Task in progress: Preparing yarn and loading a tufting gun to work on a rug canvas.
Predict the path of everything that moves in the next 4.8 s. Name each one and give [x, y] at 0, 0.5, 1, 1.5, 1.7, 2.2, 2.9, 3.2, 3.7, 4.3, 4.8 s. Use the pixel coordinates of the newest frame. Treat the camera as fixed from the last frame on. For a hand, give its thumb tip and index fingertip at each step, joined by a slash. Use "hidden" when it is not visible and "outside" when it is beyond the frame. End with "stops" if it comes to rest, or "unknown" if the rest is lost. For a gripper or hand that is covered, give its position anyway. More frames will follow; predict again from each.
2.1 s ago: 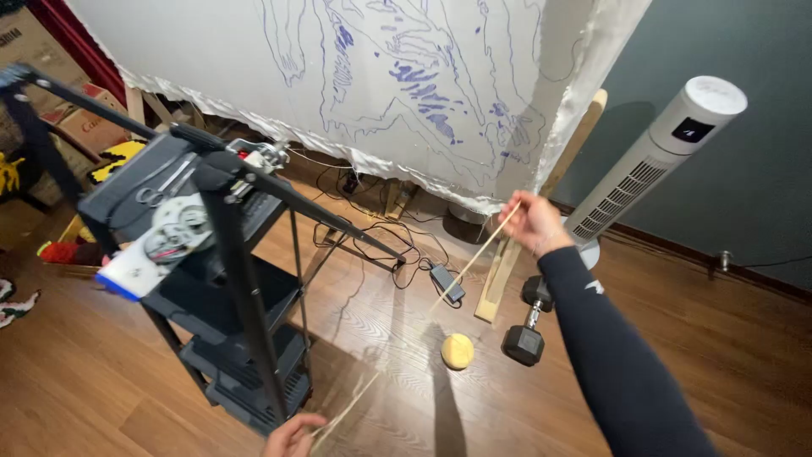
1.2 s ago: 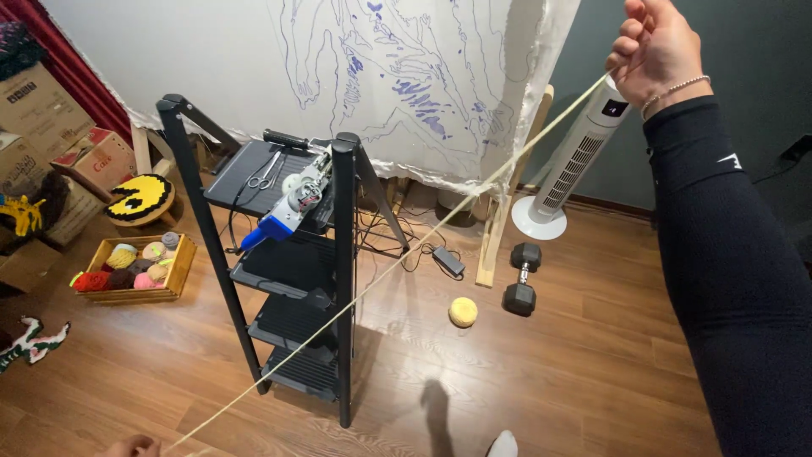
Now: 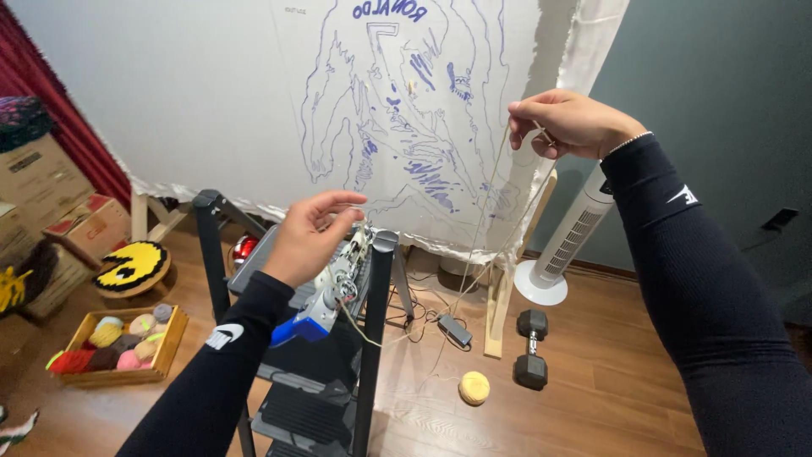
pale yellow yarn strand: [502, 152] [501, 141] [548, 233] [504, 259] [506, 256] [511, 253] [513, 253] [515, 249] [515, 253] [513, 251] [511, 258]
left hand: [354, 216]/[364, 203] [476, 259]/[479, 225] [481, 271]/[474, 265] [511, 263]/[494, 250] [507, 261]/[496, 250] [507, 254]/[511, 249] [507, 258]/[509, 260] [511, 254]/[506, 249] [510, 257]/[509, 259] [512, 256]/[508, 257] [504, 262]/[504, 260]
right hand: [513, 104]/[519, 135] [543, 67]/[540, 110] [634, 170]/[636, 199] [510, 263]/[501, 259] [513, 260]/[504, 257] [519, 255]/[513, 262] [519, 258]/[516, 254] [521, 257]/[521, 255] [520, 260]/[520, 258] [515, 258]/[520, 254] [518, 260]/[518, 262]

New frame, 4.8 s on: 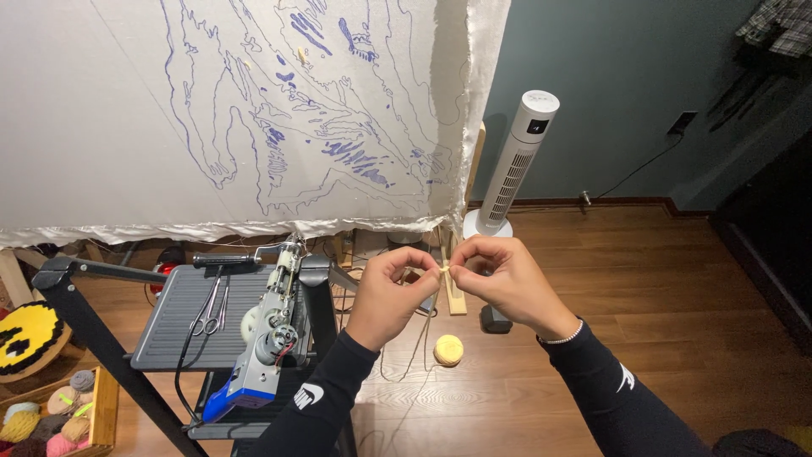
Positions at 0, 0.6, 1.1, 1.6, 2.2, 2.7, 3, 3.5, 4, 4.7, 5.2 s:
pale yellow yarn strand: [444, 269] [448, 266] [447, 267] [451, 266] [450, 266] [449, 267] [453, 274] [431, 255] [347, 225] [475, 268] [436, 230]
left hand: [437, 276]/[437, 272] [446, 273]/[439, 271] [449, 276]/[440, 265] [449, 277]/[447, 254] [447, 272]/[447, 262] [411, 256]/[417, 263] [443, 281]/[435, 284] [349, 222]/[357, 249] [105, 109]/[128, 94] [482, 277]/[489, 236] [347, 168]/[346, 163]
right hand: [452, 273]/[452, 273] [452, 270]/[452, 274] [452, 268]/[453, 275] [455, 266]/[454, 275] [456, 266]/[456, 275] [464, 267]/[462, 276] [470, 270]/[468, 276] [491, 266]/[489, 272] [533, 276]/[534, 286] [492, 271]/[492, 280] [516, 276]/[512, 284]

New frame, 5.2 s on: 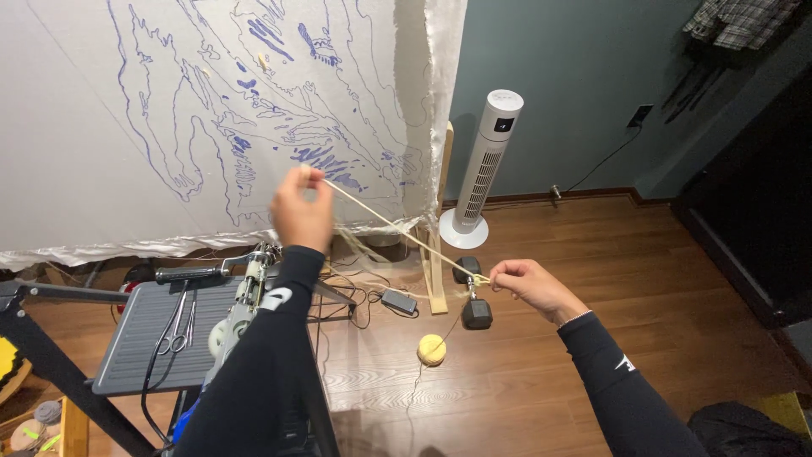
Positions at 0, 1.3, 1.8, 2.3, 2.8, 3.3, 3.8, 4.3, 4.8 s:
pale yellow yarn strand: [412, 239] [461, 272] [452, 268] [444, 259] [445, 266] [438, 271] stops
left hand: [318, 181]/[317, 176] [470, 288]/[462, 252] [438, 267]/[439, 255] [422, 258]/[421, 248] [435, 271]/[425, 264] [434, 273]/[435, 276] stops
right hand: [494, 279]/[491, 287] [473, 264]/[471, 271] [470, 263]/[468, 268] [462, 273]/[452, 271] [453, 273]/[444, 277] [445, 277]/[439, 270] [444, 279]/[444, 278] [446, 281]/[440, 270] [450, 271]/[448, 272]

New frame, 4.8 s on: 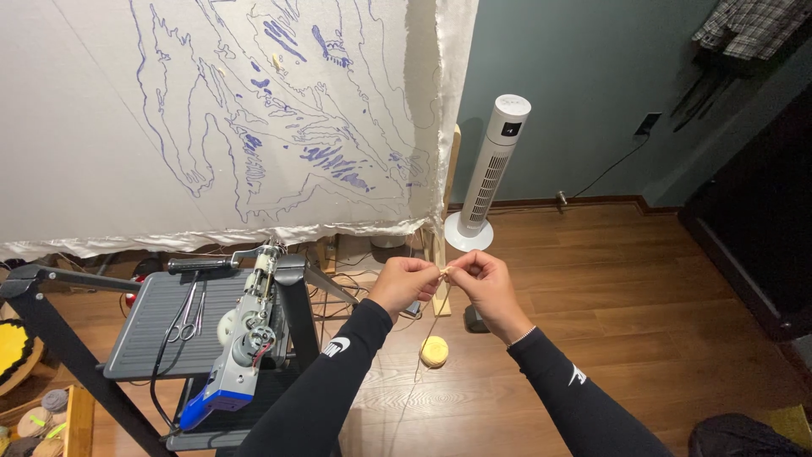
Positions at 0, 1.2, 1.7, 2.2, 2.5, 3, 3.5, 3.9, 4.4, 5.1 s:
pale yellow yarn strand: [444, 272] [439, 266] [439, 266] [448, 264] [472, 255] [471, 289] [426, 272] [451, 273] [424, 272] [464, 291]
left hand: [438, 270]/[440, 277] [433, 268]/[435, 265] [435, 269]/[427, 253] [418, 268]/[408, 261] [403, 265]/[387, 261] [398, 268]/[382, 262] [423, 271]/[405, 261] [405, 269]/[387, 262] [418, 270]/[399, 261] [394, 267]/[376, 261]
right hand: [451, 269]/[450, 269] [446, 273]/[442, 267] [445, 272]/[443, 271] [499, 254]/[489, 266] [572, 238]/[568, 259] [551, 281]/[550, 287] [431, 277]/[430, 271] [509, 276]/[510, 277] [435, 278]/[433, 268] [535, 317]/[539, 317]

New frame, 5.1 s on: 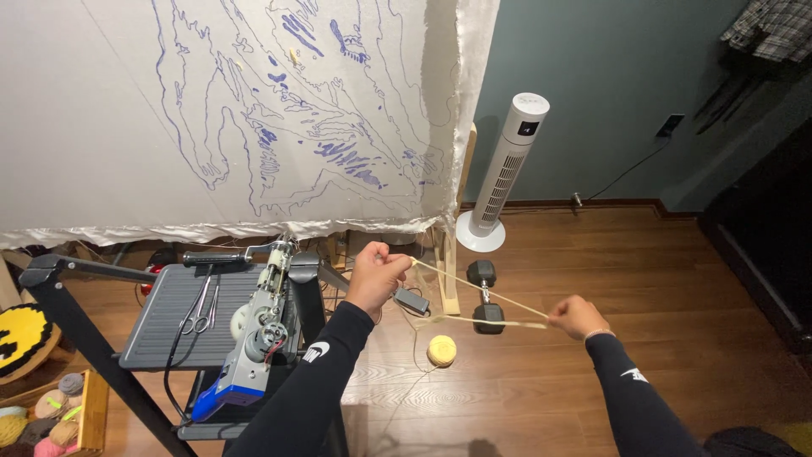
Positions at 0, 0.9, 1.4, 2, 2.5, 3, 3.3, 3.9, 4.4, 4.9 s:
pale yellow yarn strand: [476, 289] [431, 263] [473, 318] [441, 279] [442, 285] [442, 270] [452, 233] [463, 230] [532, 275] [505, 268]
left hand: [407, 263]/[389, 256] [411, 263]/[389, 257] [411, 265]/[390, 259] [417, 284]/[414, 276] [444, 284]/[439, 282] [445, 266]/[442, 264] [415, 217]/[411, 217] [334, 174]/[328, 176] [470, 278]/[465, 251] [493, 275]/[494, 272]
right hand: [547, 318]/[550, 319] [452, 269]/[454, 267] [556, 253]/[553, 261] [470, 279]/[471, 288] [438, 307]/[429, 300] [451, 300]/[434, 282] [502, 254]/[503, 276] [604, 290]/[597, 303] [553, 277]/[540, 280] [523, 267]/[514, 274]

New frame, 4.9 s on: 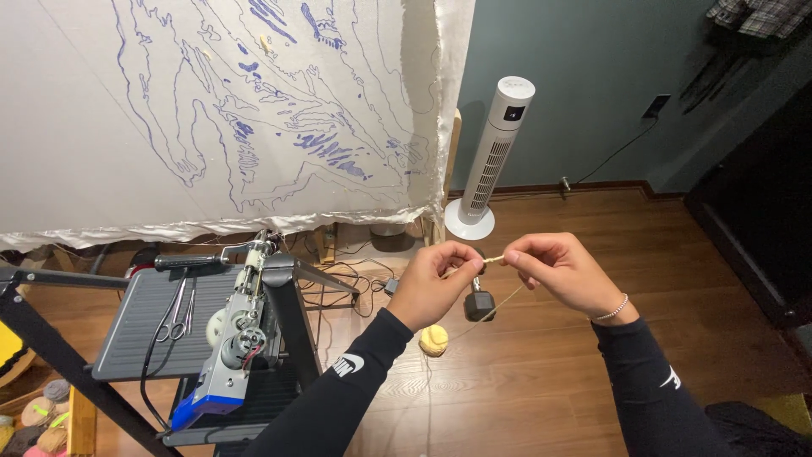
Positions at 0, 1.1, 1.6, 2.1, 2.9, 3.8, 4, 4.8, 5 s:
pale yellow yarn strand: [492, 259] [484, 262] [484, 267] [484, 267] [482, 267] stops
right hand: [510, 257]/[501, 265] [497, 267]/[488, 263] [491, 269]/[485, 267] [490, 272]/[486, 270] [493, 270]/[487, 264] stops

